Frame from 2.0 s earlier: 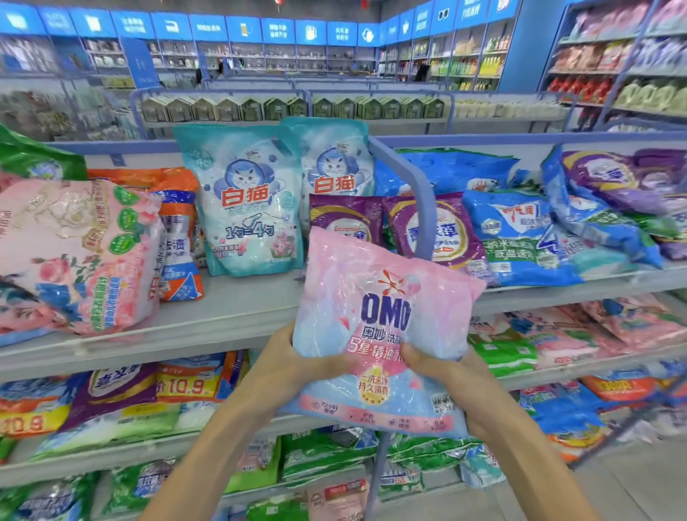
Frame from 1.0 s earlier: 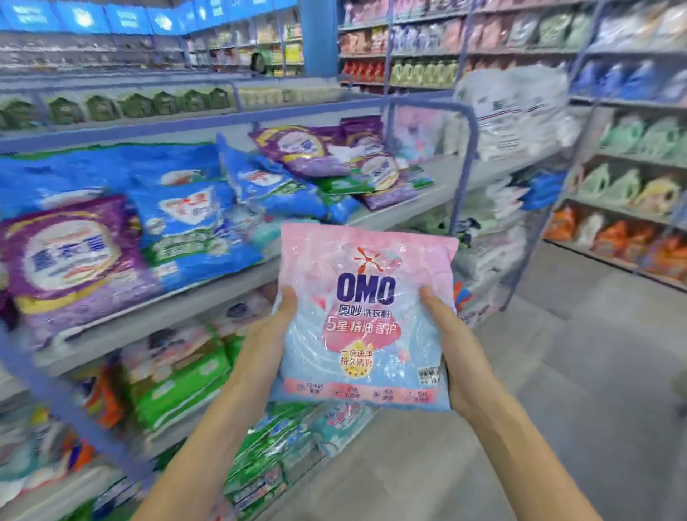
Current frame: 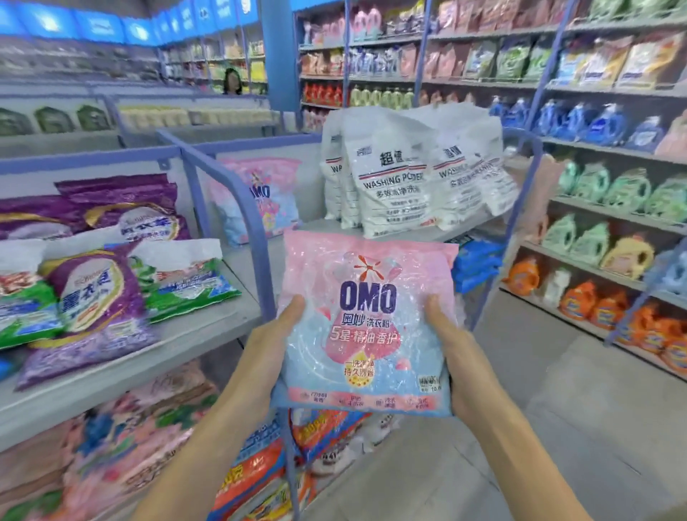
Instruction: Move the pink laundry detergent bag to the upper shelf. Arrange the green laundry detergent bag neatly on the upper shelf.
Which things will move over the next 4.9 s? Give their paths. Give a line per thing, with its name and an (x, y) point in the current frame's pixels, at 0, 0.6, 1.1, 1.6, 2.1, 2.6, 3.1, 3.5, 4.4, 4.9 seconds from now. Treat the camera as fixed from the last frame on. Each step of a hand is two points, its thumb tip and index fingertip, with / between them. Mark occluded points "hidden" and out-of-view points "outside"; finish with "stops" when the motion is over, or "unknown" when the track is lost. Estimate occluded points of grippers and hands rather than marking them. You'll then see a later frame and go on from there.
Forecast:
pink OMO detergent bag: (365, 322) (319, 221) (271, 209) (273, 204) stops
green and white Ariel detergent bag: (19, 295) (19, 295) (19, 295) (19, 295) (19, 295) (19, 295) (19, 295) (19, 295) outside (3, 279)
left hand: (309, 295)/(325, 314) (277, 212)/(284, 221) (234, 204)/(244, 217) (275, 227)/(248, 222) (286, 251)/(258, 242) (328, 289)/(300, 283) (243, 377)/(204, 367) (70, 431)/(13, 425) outside outside
right hand: (428, 294)/(400, 304) (345, 188)/(334, 205) (292, 189)/(287, 204) (297, 226)/(293, 215) (311, 248)/(309, 227) (358, 280)/(350, 267) (306, 330)/(289, 308) (165, 343)/(170, 314) (170, 284)/(202, 271) (170, 278)/(178, 270)

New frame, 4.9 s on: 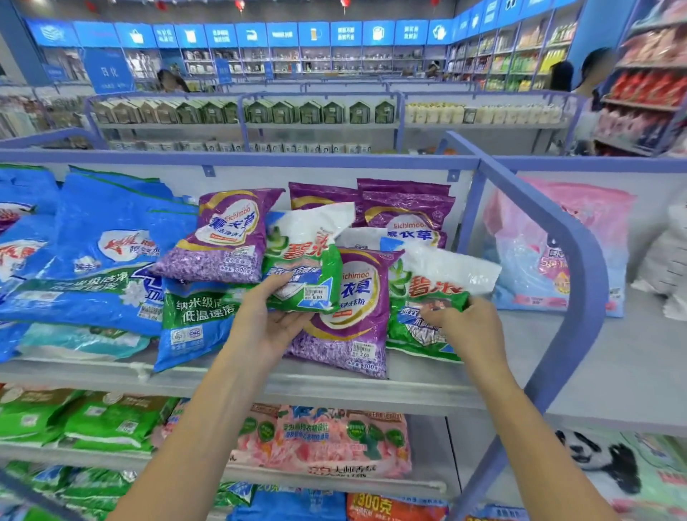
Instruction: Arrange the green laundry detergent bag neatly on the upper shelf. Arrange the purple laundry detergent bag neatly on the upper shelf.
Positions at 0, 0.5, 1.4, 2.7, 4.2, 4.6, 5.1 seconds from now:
green and white Ariel detergent bag: (304, 260) (350, 263) (437, 264) (586, 346) (582, 359) stops
green and white Ariel detergent bag: (438, 301) (486, 224) (673, 313) outside outside stops
purple lavender detergent bag: (223, 236) (223, 236) (223, 236) (223, 236) (277, 292) (279, 303) (272, 302)
purple lavender detergent bag: (349, 309) (349, 309) (349, 309) (349, 309) (349, 308) (360, 306) (435, 300)
left hand: (297, 277)/(296, 279) (356, 292)/(357, 287) (428, 293)/(457, 288) (651, 380)/(608, 392) (279, 300)/(232, 281) (280, 293)/(247, 290) (255, 301)/(243, 294)
right hand: (423, 312)/(434, 306) (473, 264)/(503, 242) outside outside (356, 313)/(371, 321) (381, 298)/(375, 292) (466, 291)/(465, 287)

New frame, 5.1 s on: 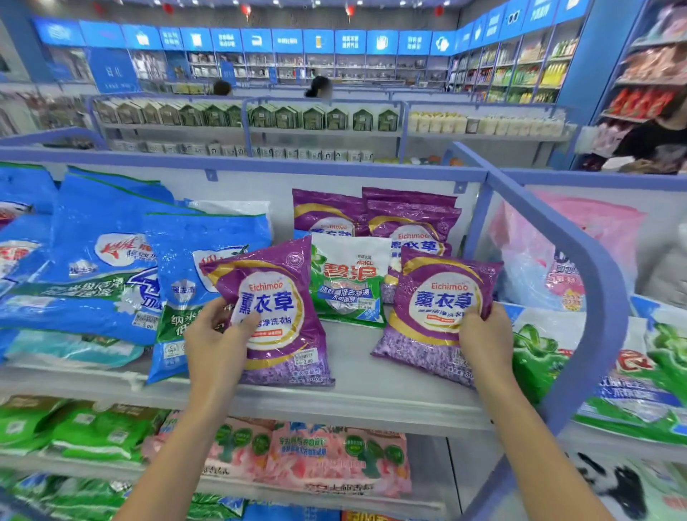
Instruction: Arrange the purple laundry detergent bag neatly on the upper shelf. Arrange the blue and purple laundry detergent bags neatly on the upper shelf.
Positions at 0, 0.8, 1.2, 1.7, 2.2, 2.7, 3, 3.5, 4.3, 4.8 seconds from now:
green and white Ariel detergent bag: (349, 279) (341, 280) (345, 277) (428, 331) (638, 443) (651, 340) (575, 325) (574, 324) (593, 332) (593, 332)
purple lavender detergent bag: (273, 314) (256, 317) (255, 315) (280, 314) (314, 308) (328, 311) (330, 314) (334, 315) (336, 315) (339, 298)
left hand: (254, 311)/(242, 304) (241, 316)/(237, 309) (242, 304)/(241, 308) (274, 305)/(269, 304) (313, 296)/(295, 293) (326, 299)/(309, 300) (337, 305)/(318, 298) (336, 307)/(320, 300) (326, 272)/(318, 272) (312, 238)/(317, 238)
right hand: (472, 307)/(471, 302) (340, 293)/(355, 289) (370, 273)/(381, 277) (479, 348)/(508, 352) outside outside (651, 330)/(661, 316) (641, 340)/(685, 321) (404, 333)/(431, 292) (378, 234)/(370, 250)

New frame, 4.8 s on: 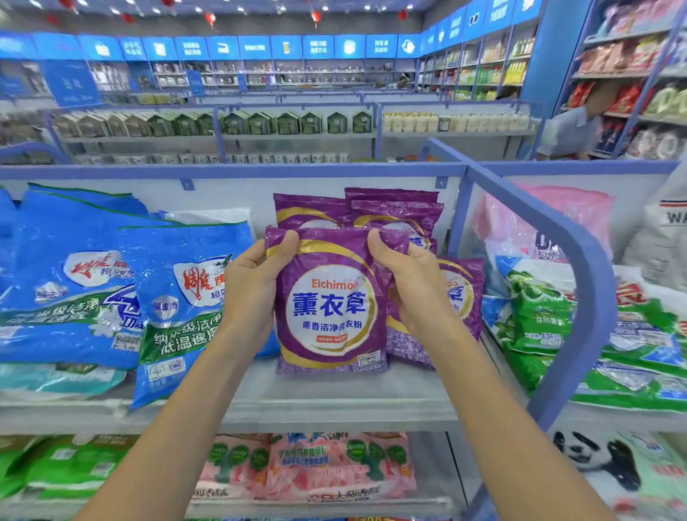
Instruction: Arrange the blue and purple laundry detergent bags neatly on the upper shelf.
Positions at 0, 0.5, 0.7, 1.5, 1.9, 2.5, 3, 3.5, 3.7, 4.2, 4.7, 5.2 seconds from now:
purple lavender detergent bag: (331, 301) (327, 276) (312, 230) (292, 231) stops
purple lavender detergent bag: (445, 309) (433, 310) (430, 310) (393, 257) (395, 255) (395, 212) stops
blue Diao detergent bag: (188, 306) (188, 306) (188, 306) (188, 306) (188, 306) (188, 306) (205, 309) (314, 289) (363, 299) (403, 308) stops
blue Diao detergent bag: (70, 281) (70, 281) (70, 281) (70, 281) (70, 281) (70, 281) (76, 280) (149, 294) (235, 317) (288, 321) stops
left hand: (299, 241)/(304, 241) (319, 340)/(313, 300) (306, 283)/(311, 256) (379, 306)/(362, 290) (377, 306)/(360, 276) (193, 311)/(175, 282) (102, 285)/(19, 292) (141, 290)/(130, 299) (229, 307)/(230, 306) (284, 315)/(263, 304) (172, 338)/(166, 314) (133, 362)/(114, 324)
right hand: (366, 232)/(358, 249) (414, 314)/(462, 296) (418, 317)/(446, 314) (415, 231)/(414, 235) (423, 207)/(425, 219) (268, 307)/(282, 294) (222, 318)/(229, 305) (324, 295)/(331, 274) (371, 305)/(377, 284) (404, 315)/(418, 295) (344, 319)/(362, 284) (146, 328)/(155, 337)

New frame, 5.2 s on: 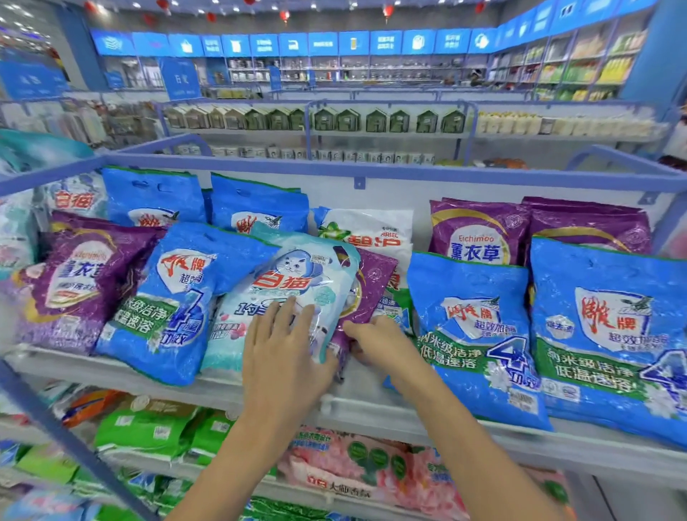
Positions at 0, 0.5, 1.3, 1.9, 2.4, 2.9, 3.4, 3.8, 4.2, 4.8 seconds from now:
blue Diao detergent bag: (610, 338) (610, 338) (610, 338) (610, 338) (610, 338) (558, 313) (454, 259) (354, 298) (355, 301) (379, 301)
blue Diao detergent bag: (472, 335) (472, 335) (453, 333) (403, 305) (372, 300) (358, 304) stops
purple lavender detergent bag: (363, 301) (365, 294) (587, 324) (591, 330) (593, 326) outside (631, 325) (488, 282) (471, 275) (454, 248)
left hand: (330, 359)/(308, 318) (315, 343)/(304, 304) (459, 342)/(420, 332) (398, 325)/(389, 301) (352, 320)/(329, 274) (601, 342)/(583, 345) (454, 280)/(434, 266) (355, 307)/(338, 294) (358, 311)/(341, 297) (389, 314)/(366, 295)
right hand: (340, 326)/(342, 335) (360, 305)/(365, 297) (598, 346)/(617, 339) (602, 355)/(612, 348) (627, 356)/(647, 346) outside (660, 355)/(680, 339) (521, 303)/(525, 293) (512, 291)/(513, 282) (460, 345)/(456, 326)

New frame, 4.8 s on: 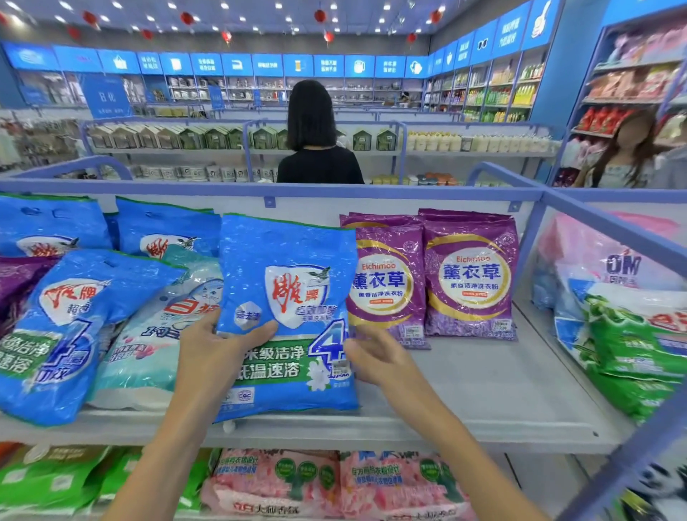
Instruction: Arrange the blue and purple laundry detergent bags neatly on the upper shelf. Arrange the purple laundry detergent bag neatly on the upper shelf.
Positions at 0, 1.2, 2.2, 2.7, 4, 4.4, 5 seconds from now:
blue Diao detergent bag: (288, 314) (378, 316) stops
blue Diao detergent bag: (67, 328) (67, 328) (66, 330) (88, 330) stops
pair of purple lavender detergent bags: (16, 285) (16, 285) (16, 285) outside outside (91, 314) (322, 352)
left hand: (284, 325)/(264, 309) (245, 372)/(235, 347) (23, 365)/(2, 342) outside outside (99, 285)/(106, 309) (278, 335)/(292, 336)
right hand: (347, 348)/(351, 330) (348, 368)/(353, 329) (29, 318)/(99, 319) (73, 321)/(130, 306) outside (157, 331)/(185, 307) (361, 371)/(374, 343)

